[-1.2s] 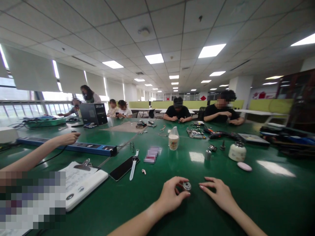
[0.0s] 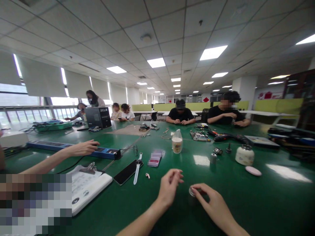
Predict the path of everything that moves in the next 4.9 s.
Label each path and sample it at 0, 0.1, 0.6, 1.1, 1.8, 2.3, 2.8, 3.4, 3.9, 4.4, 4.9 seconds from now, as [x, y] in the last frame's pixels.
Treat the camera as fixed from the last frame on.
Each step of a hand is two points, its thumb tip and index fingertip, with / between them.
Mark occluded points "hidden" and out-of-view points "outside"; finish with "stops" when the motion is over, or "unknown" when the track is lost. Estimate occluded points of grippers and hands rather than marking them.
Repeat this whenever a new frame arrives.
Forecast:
left hand: [176, 167]/[179, 169] [145, 150]/[155, 157] [196, 189]/[197, 189] [179, 174]/[178, 172] [193, 187]/[196, 186] [193, 188]/[197, 186] [193, 190]/[197, 186] [195, 200]/[191, 185] stops
right hand: [194, 189]/[190, 189] [194, 189]/[190, 188] [192, 199]/[190, 190] [192, 199]/[190, 193] [191, 201]/[190, 192] [192, 202]/[191, 193] [196, 192]/[194, 183] [192, 191]/[190, 187] [204, 193]/[203, 191] [199, 187]/[197, 184] [194, 192]/[192, 188]

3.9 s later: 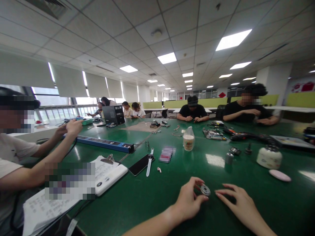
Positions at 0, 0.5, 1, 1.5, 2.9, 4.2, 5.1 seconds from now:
small silver cylindrical motor: [205, 191] [205, 190] [204, 191] [205, 190] [207, 200] [204, 198] [208, 198]
left hand: [207, 199]/[204, 183] [208, 200]/[204, 183] [209, 200]/[205, 184] [208, 200]/[206, 185] [191, 186]/[190, 184] [213, 216]/[206, 190] [213, 212]/[213, 194]
right hand: [218, 193]/[217, 191] [213, 187]/[210, 183] [207, 191]/[205, 187] [207, 193]/[204, 192] [204, 207]/[210, 205] [206, 198]/[204, 194] [222, 190]/[217, 188]

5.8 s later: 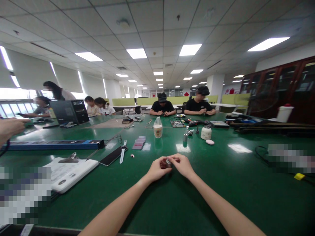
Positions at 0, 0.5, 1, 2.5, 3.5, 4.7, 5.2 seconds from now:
left hand: [172, 170]/[171, 160] [169, 160]/[169, 159] [161, 159]/[161, 159] [171, 161]/[172, 158] [169, 159]/[171, 159] [134, 138]/[143, 141] [169, 157]/[169, 151]
right hand: [169, 158]/[167, 158] [168, 168]/[168, 160] [168, 168]/[168, 160] [169, 169]/[171, 165] [168, 169]/[170, 164] [178, 156]/[177, 156] [171, 158]/[169, 158]

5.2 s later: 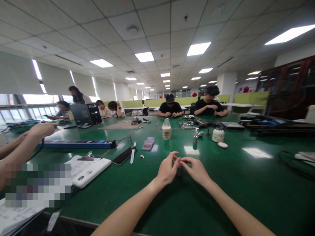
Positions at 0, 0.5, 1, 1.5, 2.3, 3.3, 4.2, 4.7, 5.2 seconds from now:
left hand: [180, 160]/[180, 154] [178, 159]/[180, 156] [181, 162]/[181, 160] [177, 157]/[177, 156] [181, 163]/[183, 164] [182, 171]/[181, 161] stops
right hand: [182, 161]/[179, 161] [181, 161]/[178, 161] [179, 168]/[177, 164] [177, 172]/[178, 166] [177, 172]/[179, 167] [181, 163]/[179, 160] [190, 166]/[189, 165] [189, 160]/[187, 160] [182, 161]/[179, 161]

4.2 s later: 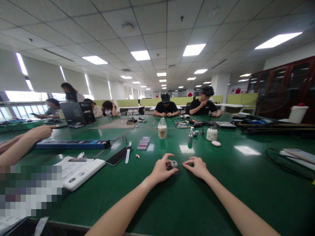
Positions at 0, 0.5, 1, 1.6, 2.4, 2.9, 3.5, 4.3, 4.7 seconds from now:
left hand: [177, 171]/[175, 157] [177, 170]/[175, 158] [177, 170]/[176, 158] [174, 160]/[175, 156] [164, 163]/[162, 163] [176, 161]/[178, 162] [174, 163]/[177, 162] [168, 157]/[168, 157] [164, 158]/[164, 158]
right hand: [184, 165]/[183, 164] [184, 158]/[182, 159] [177, 160]/[174, 160] [174, 164]/[172, 161] [172, 171]/[172, 164] stops

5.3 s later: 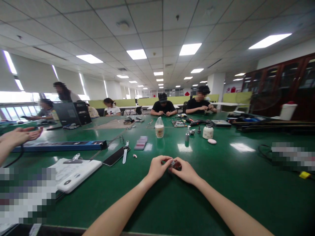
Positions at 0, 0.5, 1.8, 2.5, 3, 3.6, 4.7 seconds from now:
left hand: [171, 160]/[173, 160] [173, 162]/[174, 157] [174, 170]/[173, 157] [174, 170]/[173, 158] [175, 170]/[173, 158] [174, 170]/[174, 159] [171, 161]/[173, 158]
right hand: [171, 169]/[171, 165] [171, 170]/[171, 164] [180, 164]/[180, 163] [180, 165]/[180, 164] [179, 157]/[178, 157] [173, 160]/[170, 159] [171, 168]/[170, 160]

